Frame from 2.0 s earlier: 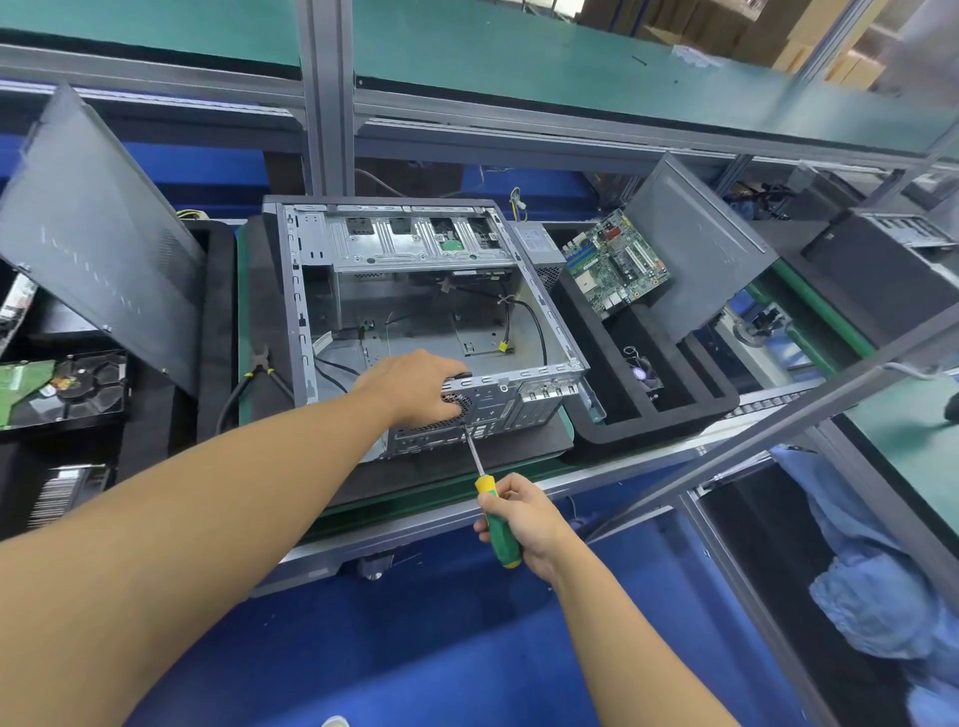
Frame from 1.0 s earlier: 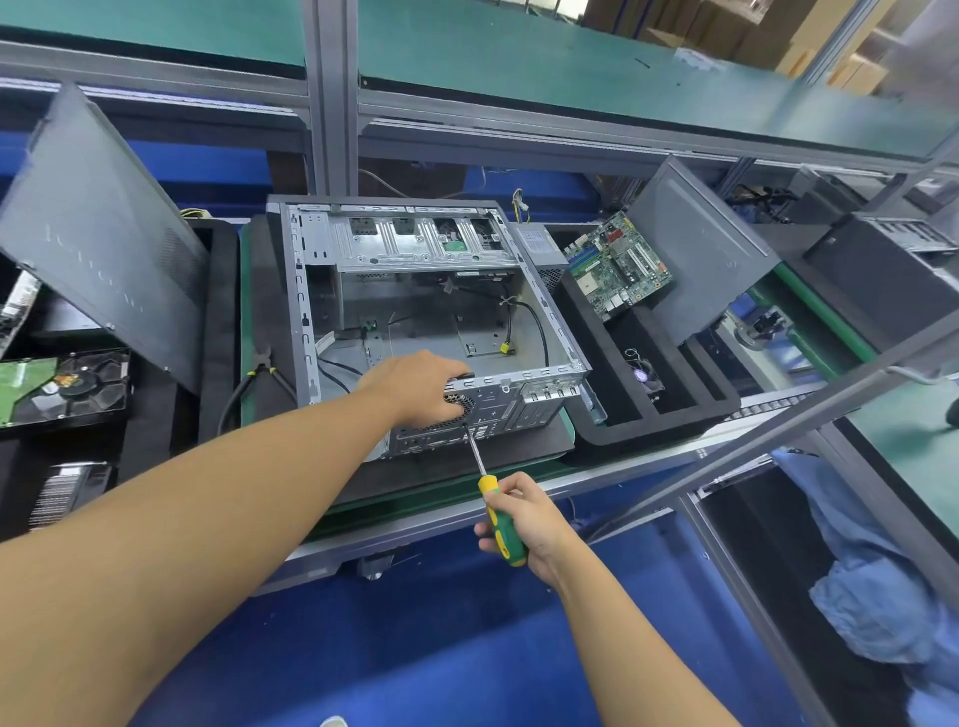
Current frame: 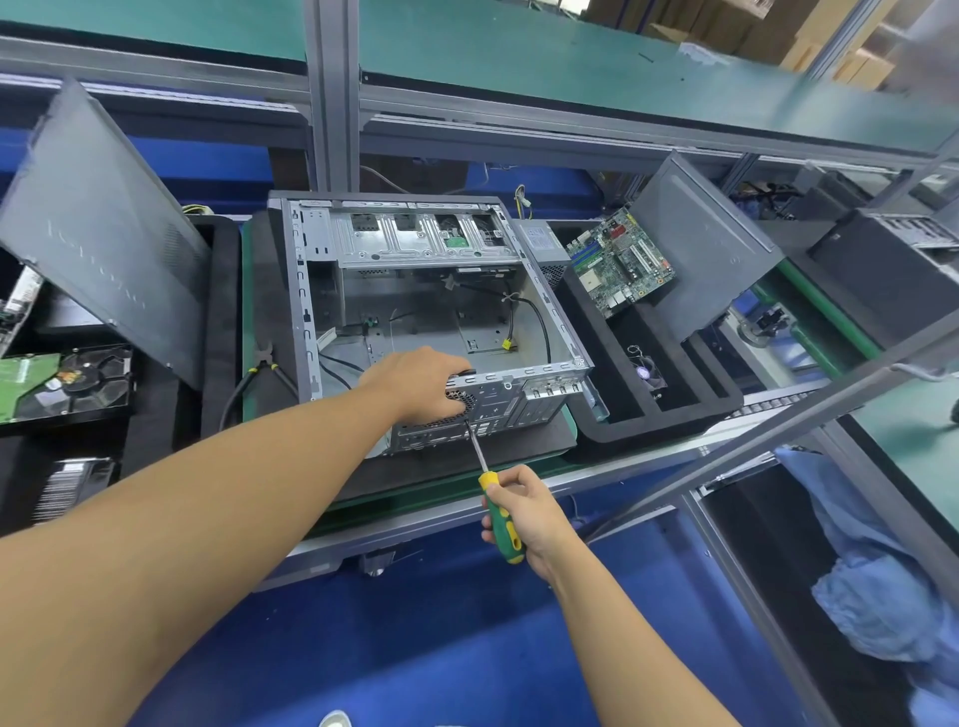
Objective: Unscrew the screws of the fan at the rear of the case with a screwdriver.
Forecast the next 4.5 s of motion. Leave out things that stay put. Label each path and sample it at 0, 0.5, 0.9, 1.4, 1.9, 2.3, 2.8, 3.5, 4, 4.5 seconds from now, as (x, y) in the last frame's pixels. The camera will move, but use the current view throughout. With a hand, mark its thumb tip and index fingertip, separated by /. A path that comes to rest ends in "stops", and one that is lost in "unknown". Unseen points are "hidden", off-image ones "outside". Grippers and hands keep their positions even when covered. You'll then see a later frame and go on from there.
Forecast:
left hand: (465, 398)/(471, 373) (465, 398)/(473, 367) (466, 398)/(473, 368) (459, 401)/(463, 380) (460, 398)/(465, 373) (458, 403)/(454, 387) (459, 400)/(472, 366) (462, 398)/(473, 369) (459, 399)/(471, 370) (459, 398)/(472, 362)
right hand: (487, 490)/(493, 491) (491, 486)/(467, 502) (487, 486)/(488, 501) (485, 478)/(465, 498) (476, 488)/(481, 496) (486, 479)/(471, 493) (477, 485)/(489, 489) (481, 485)/(487, 492) (486, 482)/(467, 498) (481, 478)/(474, 494)

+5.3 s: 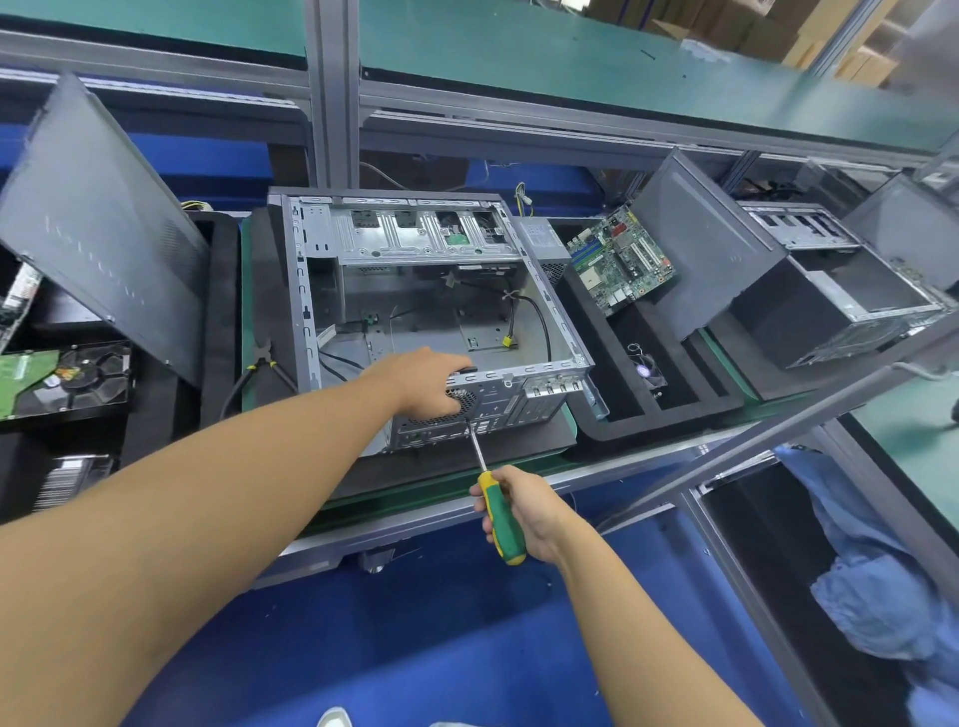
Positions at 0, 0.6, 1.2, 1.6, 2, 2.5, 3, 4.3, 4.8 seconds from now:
right hand: (489, 476)/(473, 497) (484, 485)/(491, 490) (483, 484)/(489, 493) (491, 478)/(472, 498) (484, 484)/(494, 492) (494, 483)/(473, 499) (481, 482)/(497, 488) (489, 478)/(480, 487) (490, 479)/(492, 485)

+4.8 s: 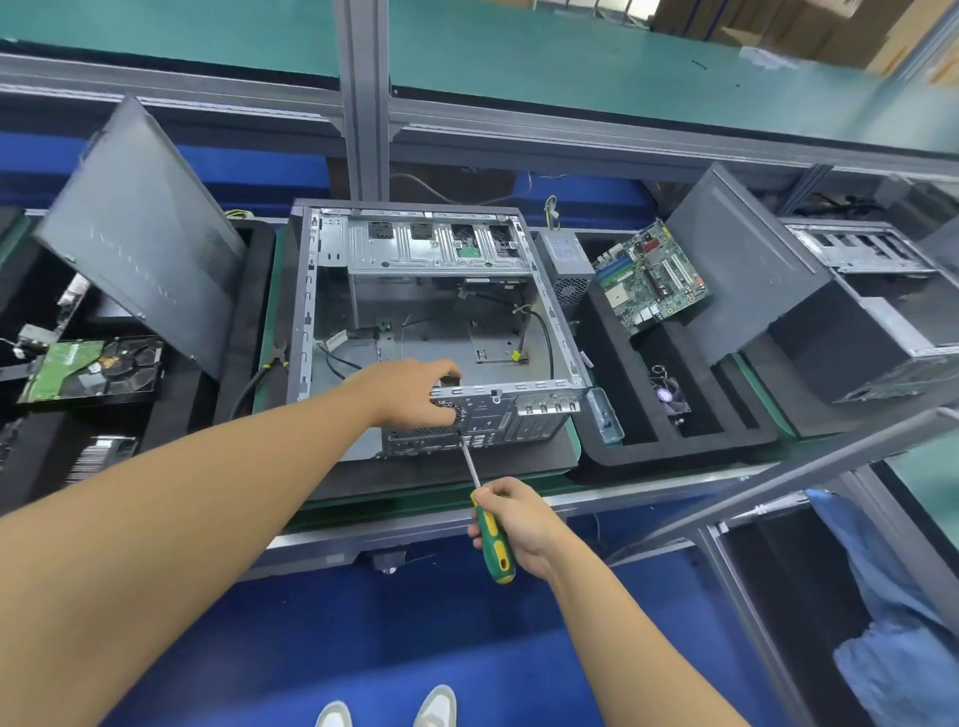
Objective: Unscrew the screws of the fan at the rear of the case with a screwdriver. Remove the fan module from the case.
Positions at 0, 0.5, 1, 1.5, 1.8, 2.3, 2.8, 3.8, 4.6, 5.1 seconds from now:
green and yellow screwdriver: (485, 514) (488, 511) (493, 512) (498, 511) (520, 509) (509, 425) (551, 385) (640, 395) (564, 380) (560, 381)
left hand: (452, 410)/(459, 375) (459, 406)/(464, 409) (465, 433)/(465, 442) (464, 438)/(461, 441) (464, 445)/(469, 454) (479, 418)/(486, 448) (523, 362)/(515, 392) (602, 351)/(602, 358) (506, 307)/(519, 300) (474, 342)/(477, 338)
right hand: (476, 495)/(478, 500) (477, 496)/(481, 498) (479, 492)/(483, 495) (485, 493)/(485, 499) (497, 495)/(498, 501) (478, 415)/(482, 417) (519, 368)/(517, 387) (628, 403)/(627, 401) (560, 372)/(563, 373) (568, 340)/(564, 336)

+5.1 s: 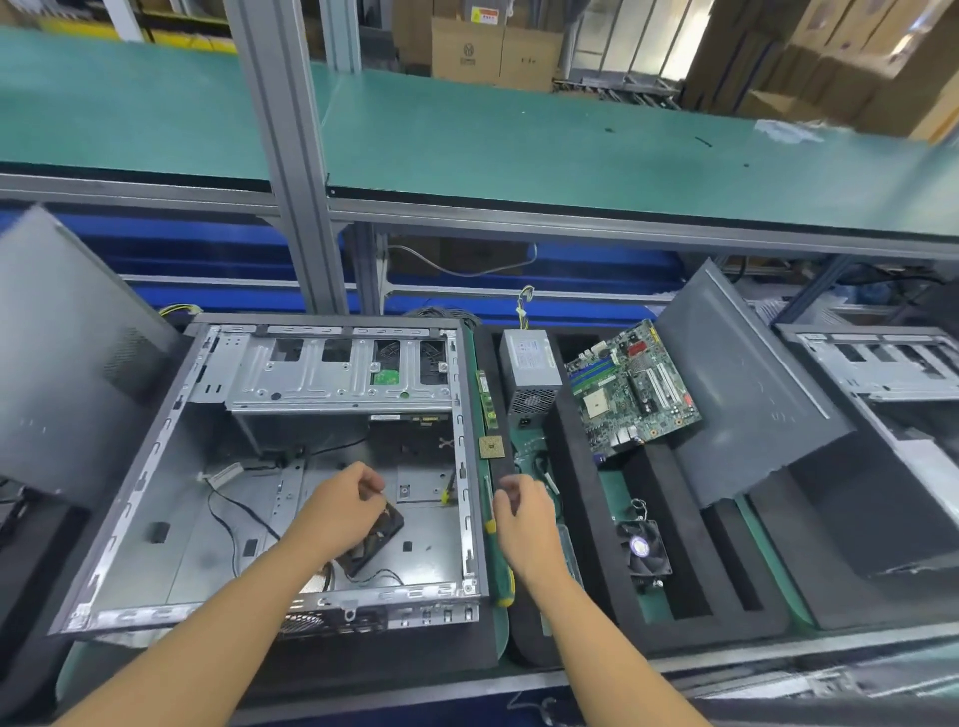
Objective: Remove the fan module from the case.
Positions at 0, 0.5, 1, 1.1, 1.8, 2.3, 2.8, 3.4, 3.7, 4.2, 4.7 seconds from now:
black case fan: (370, 537) (348, 521) (353, 527) (350, 530) (358, 463) (411, 402) (565, 356) (559, 341) (529, 335) (632, 338) (612, 380)
left hand: (377, 492)/(382, 487) (298, 517)/(293, 497) (320, 533)/(311, 509) (319, 529)/(310, 495) (344, 480)/(341, 454) (409, 426)/(406, 393) (553, 366)/(567, 327) (485, 393)/(480, 410) (458, 348)/(469, 371) (562, 374)/(564, 377) (530, 461)/(533, 455)
right hand: (499, 490)/(498, 482) (330, 523)/(373, 483) (334, 538)/(378, 474) (333, 538)/(367, 481) (371, 471)/(381, 431) (410, 394)/(434, 369) (591, 342)/(569, 355) (584, 316)/(552, 336) (560, 310)/(523, 334) (651, 321)/(650, 335) (615, 369)/(627, 382)

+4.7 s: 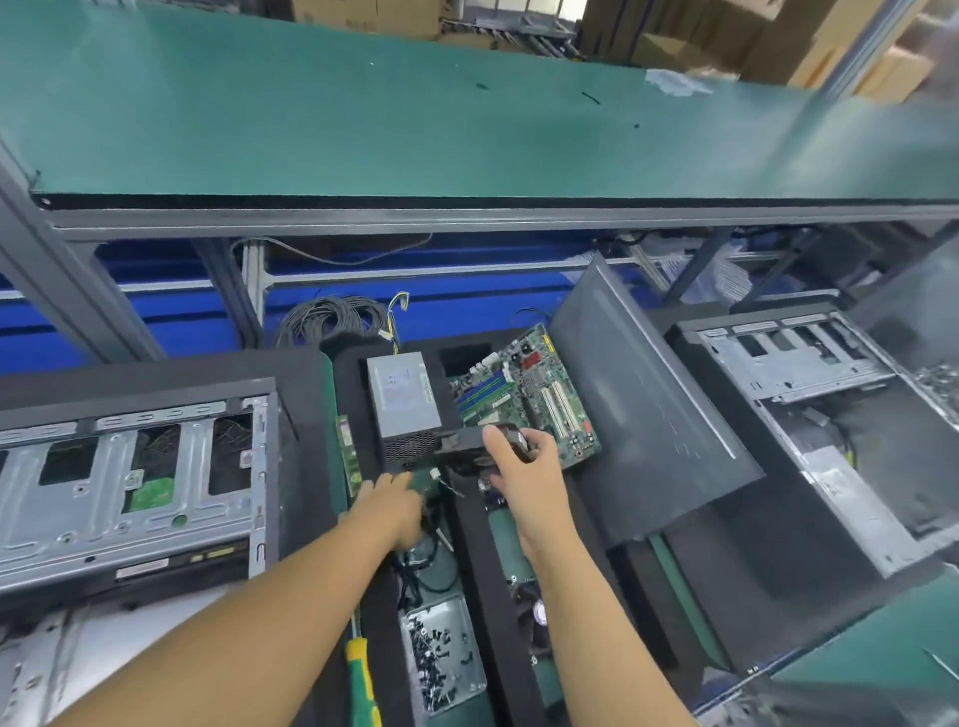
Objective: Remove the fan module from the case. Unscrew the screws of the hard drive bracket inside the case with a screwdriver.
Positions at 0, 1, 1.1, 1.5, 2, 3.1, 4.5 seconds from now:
green and yellow screwdriver: (358, 657) (358, 657) (358, 657) (358, 657) (358, 657) (355, 689) outside
black case fan: (479, 448) (400, 464) (391, 474) (390, 486) (396, 487) (400, 499) hidden
left hand: (408, 528)/(416, 512) (408, 578)/(421, 540) (407, 583)/(423, 540) (401, 581)/(414, 531) (396, 580)/(403, 520) (354, 547)/(369, 545) (31, 528)/(47, 566)
right hand: (483, 430)/(507, 432) (378, 474)/(415, 451) (377, 484)/(410, 457) (411, 499)/(403, 455) (413, 516)/(404, 470) (339, 660)/(378, 633) outside

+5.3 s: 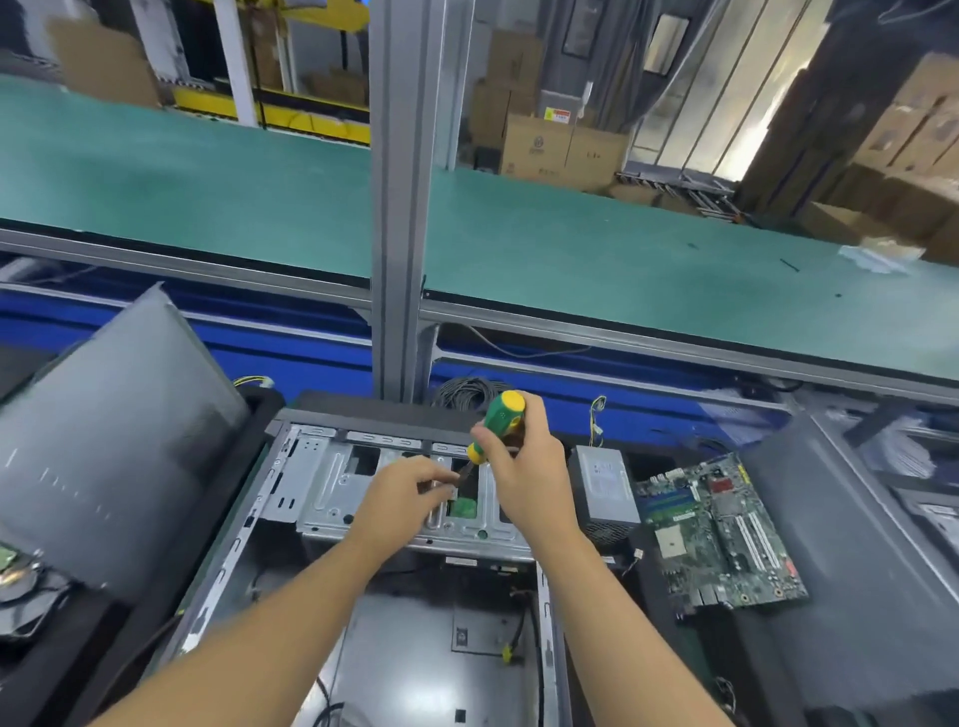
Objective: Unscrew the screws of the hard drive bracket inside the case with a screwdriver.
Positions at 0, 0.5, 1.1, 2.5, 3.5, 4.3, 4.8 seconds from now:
green and yellow screwdriver: (482, 445) (486, 444) (472, 443) (459, 445) (461, 443) (458, 443) (468, 444)
left hand: (454, 490)/(462, 480) (450, 487)/(457, 480) (437, 485)/(455, 478) (446, 489)/(464, 479) (456, 482)/(462, 477) (442, 482)/(459, 480) (426, 468)/(439, 453)
right hand: (476, 426)/(497, 409) (471, 426)/(493, 405) (440, 427)/(481, 406) (453, 438)/(444, 421) (442, 410)/(439, 391) (464, 417)/(435, 387) (448, 404)/(446, 385)

